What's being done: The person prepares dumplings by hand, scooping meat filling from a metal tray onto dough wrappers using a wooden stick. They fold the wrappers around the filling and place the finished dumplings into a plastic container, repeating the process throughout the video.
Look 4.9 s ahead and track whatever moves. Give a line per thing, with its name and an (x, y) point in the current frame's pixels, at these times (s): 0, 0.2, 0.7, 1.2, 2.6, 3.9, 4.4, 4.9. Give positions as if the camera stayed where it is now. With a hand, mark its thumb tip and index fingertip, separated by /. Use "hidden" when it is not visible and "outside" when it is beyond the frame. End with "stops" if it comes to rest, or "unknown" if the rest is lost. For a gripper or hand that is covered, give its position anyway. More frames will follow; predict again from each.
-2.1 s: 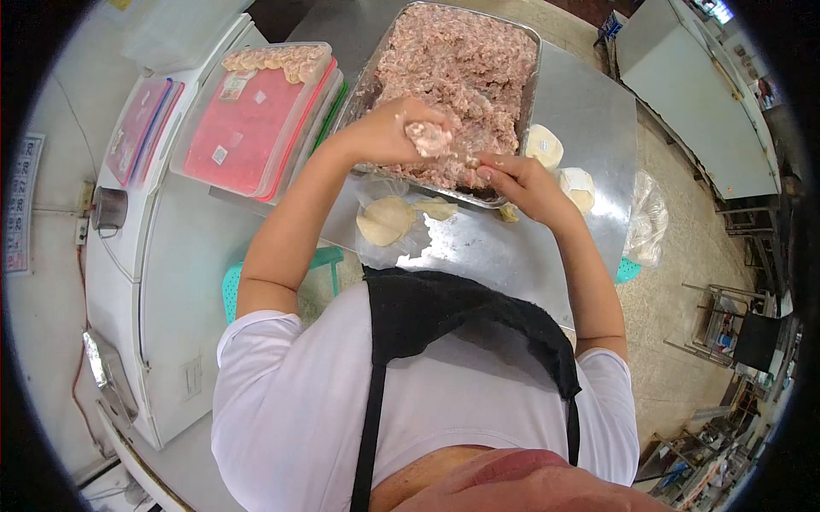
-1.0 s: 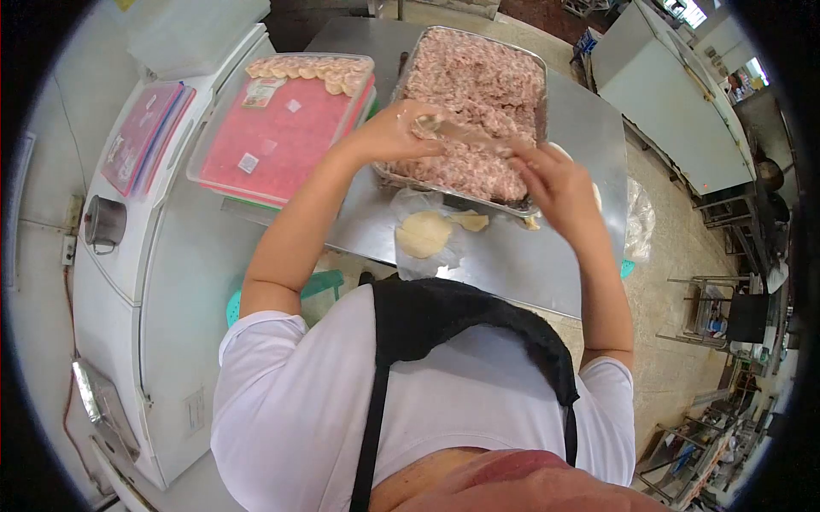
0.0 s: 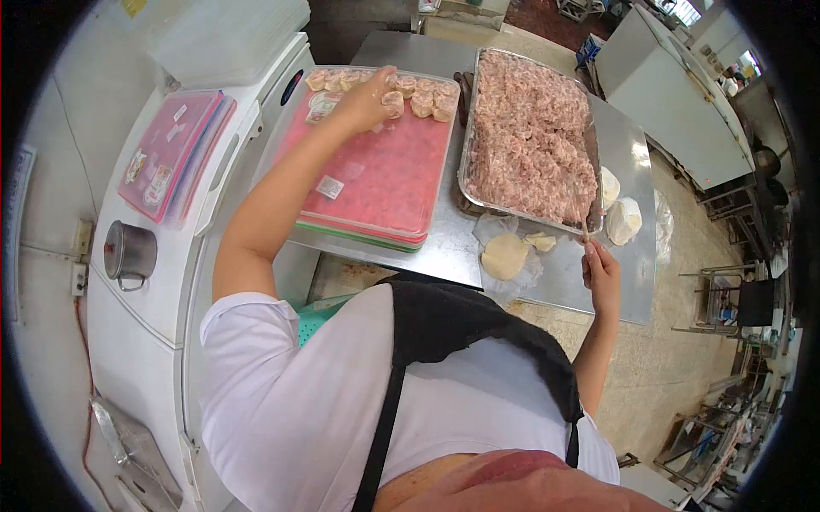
flat spreading stick: (584, 230) (586, 206) (574, 168) (584, 218) hidden (551, 166) (566, 160) (608, 191)
meat dumpling in round wrapper: hidden hidden hidden hidden (499, 235) (524, 150) (529, 157) (576, 170)
left hand: (394, 103)/(393, 67) (407, 100)/(409, 57) (396, 121)/(397, 89) (551, 167)/(564, 156) (492, 213)/(500, 215) (490, 117)/(519, 119) (509, 110)/(534, 126) (582, 170)/(589, 130)
right hand: (589, 242)/(580, 235) (600, 230)/(587, 231) (584, 176)/(587, 181) (596, 215)/(599, 217) (537, 212)/(537, 212) (580, 188)/(577, 175) (599, 191)/(596, 178) (622, 198)/(609, 197)

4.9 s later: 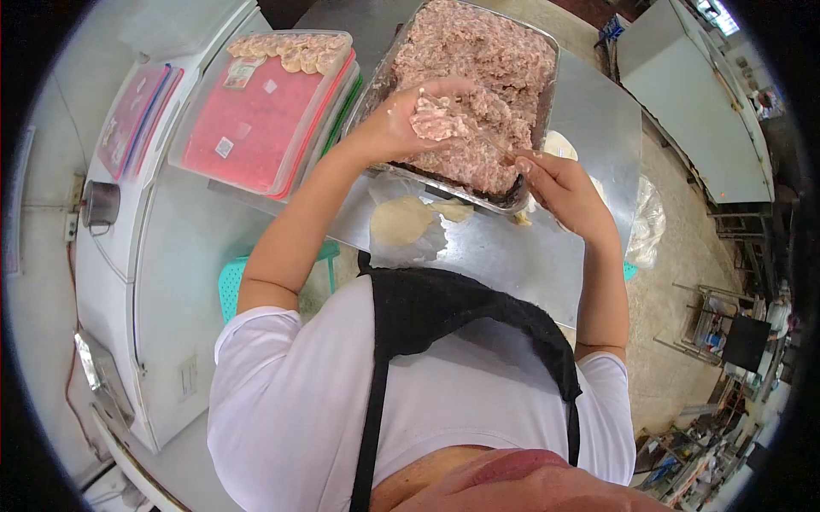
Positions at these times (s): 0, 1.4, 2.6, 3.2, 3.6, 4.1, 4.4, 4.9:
flat spreading stick: (505, 154) (431, 132) (319, 103) (486, 185) (504, 160) (506, 142) (509, 147) (513, 155)
meat dumpling in round wrapper: (436, 120) (393, 104) (220, 91) (275, 59) hidden hidden hidden hidden
left hand: (450, 121)/(459, 67) (408, 132)/(408, 87) (231, 115)/(240, 86) (283, 58)/(285, 19) (300, 103)/(302, 62) (395, 234)/(400, 220) (367, 241)/(373, 227) (305, 229)/(316, 213)
right hand: (522, 164)/(513, 162) (484, 168)/(483, 148) (312, 137)/(321, 119) (474, 211)/(464, 207) (530, 177)/(544, 191) (545, 171)/(545, 158) (545, 274)/(531, 264) (435, 315)/(426, 309)

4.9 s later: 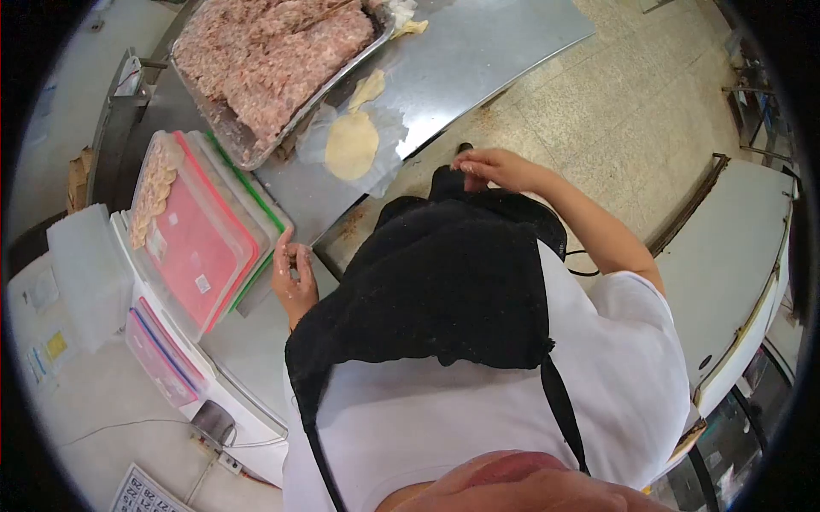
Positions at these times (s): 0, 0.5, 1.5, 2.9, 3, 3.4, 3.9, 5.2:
flat spreading stick: (328, 9) (339, 7) (339, 7) (339, 7) (339, 7) (339, 7) (320, 15) (319, 79)
meat dumpling in round wrapper: (368, 88) (368, 88) (368, 88) (368, 88) (368, 88) (368, 88) (370, 87) (293, 138)
left hand: (299, 245)/(289, 227) (267, 264)/(254, 250) (258, 249)/(240, 234) (267, 252)/(249, 228) (273, 233)/(253, 207) (351, 142)/(343, 129) (369, 90)/(362, 91) (274, 153)/(267, 147)
right hand: (463, 163)/(455, 169) (437, 194)/(436, 183) (435, 182)/(430, 172) (502, 200)/(495, 184) (518, 192)/(511, 175) (462, 65)/(437, 48) (345, 2)/outside (317, 61)/(335, 52)

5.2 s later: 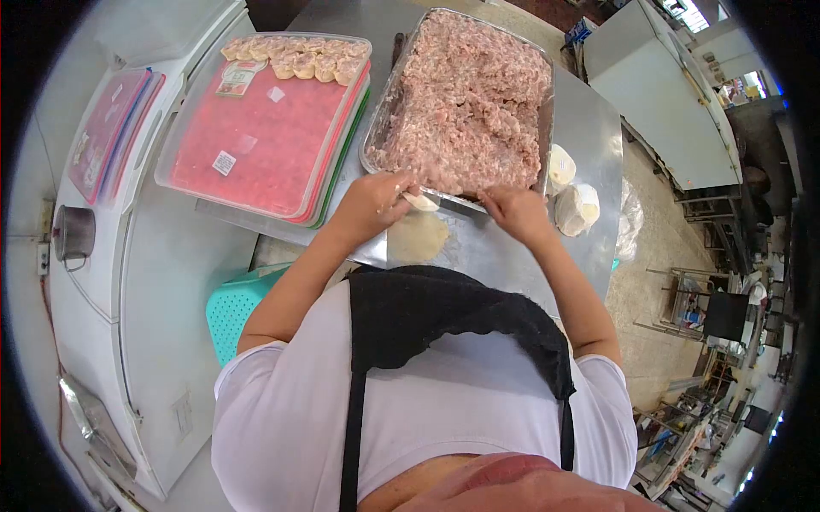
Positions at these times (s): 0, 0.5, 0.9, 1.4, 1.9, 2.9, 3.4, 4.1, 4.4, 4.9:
flat spreading stick: (471, 195) (505, 155) (482, 143) (455, 132) (462, 159) (490, 144) (487, 154) (508, 164) (505, 163) (511, 162)
meat dumpling in round wrapper: (419, 201) (423, 122) (422, 109) (407, 114) (431, 133) (433, 123) (438, 134) (244, 77) (262, 68) (274, 68)
left hand: (408, 199)/(410, 190) (414, 108)/(420, 100) (381, 76)/(427, 76) (380, 63)/(419, 74) (450, 163)/(468, 123) (451, 152)/(450, 119) (456, 163)/(456, 119) (263, 82)/(245, 61) (270, 72)/(249, 31) (312, 76)/(316, 35)
right hand: (488, 190)/(498, 196) (515, 160)/(506, 172) (519, 165)/(516, 151) (504, 159)/(500, 146) (507, 187)/(499, 172) (528, 184)/(522, 164) (535, 187)/(527, 174) (514, 176)/(509, 171) (514, 181)/(510, 172) (542, 184)/(534, 171)

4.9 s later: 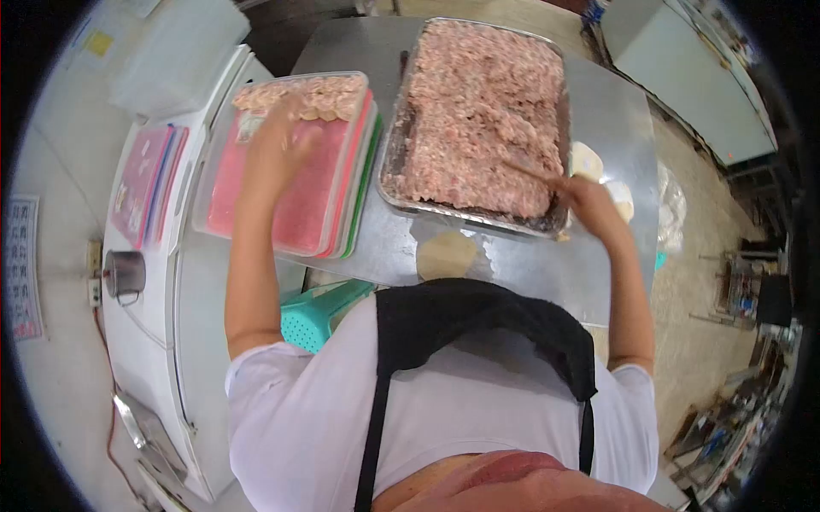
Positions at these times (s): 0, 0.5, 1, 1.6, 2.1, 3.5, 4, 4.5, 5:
flat spreading stick: (528, 172) (536, 167) (515, 190) (510, 176) (484, 161) (500, 166) (490, 191) (533, 175) (547, 192)
meat dumpling in round wrapper: hidden (456, 258) (440, 239) (444, 167) (425, 131) (447, 140) (471, 167) (457, 156) (500, 171)
left hand: (307, 125)/(300, 86) (451, 267)/(458, 252) (426, 216)/(436, 212) (434, 151)/(440, 140) (378, 105)/(430, 93) (462, 151)/(455, 145) (487, 188)/(487, 157) (479, 167)/(460, 136) (526, 194)/(506, 156)
right hand: (562, 191)/(552, 177) (566, 183)/(569, 185) (524, 189)/(529, 196) (516, 183)/(523, 192) (521, 181)/(519, 165) (527, 190)/(523, 173) (535, 208)/(524, 190) (565, 185)/(559, 165) (588, 214)/(580, 191)

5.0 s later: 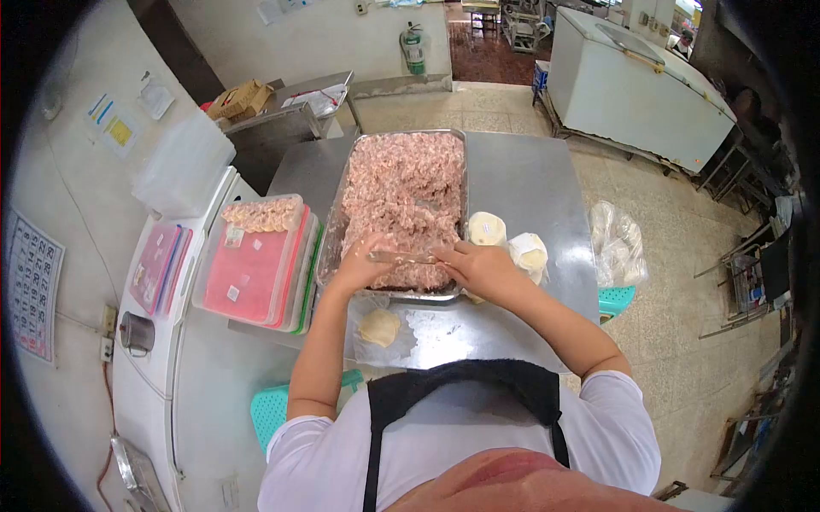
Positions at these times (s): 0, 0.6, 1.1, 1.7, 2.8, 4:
flat spreading stick: (404, 257) (418, 247) (374, 261) (434, 245) (401, 248) (389, 249)
meat dumpling in round wrapper: (381, 251) (291, 255) (215, 234) (229, 224) hidden hidden
meat dumpling in round wrapper: (379, 326) (379, 326) (379, 326) (379, 326) (360, 316) (361, 239)
left hand: (400, 264)/(390, 239) (299, 272)/(289, 238) (219, 233)/(206, 216) (238, 225)/(228, 199) (337, 292)/(347, 291) (315, 226)/(352, 214)
right hand: (445, 266)/(439, 249) (425, 262)/(426, 252) (383, 279)/(386, 276) (443, 252)/(459, 256) (417, 248)/(427, 252) (415, 257)/(420, 248)

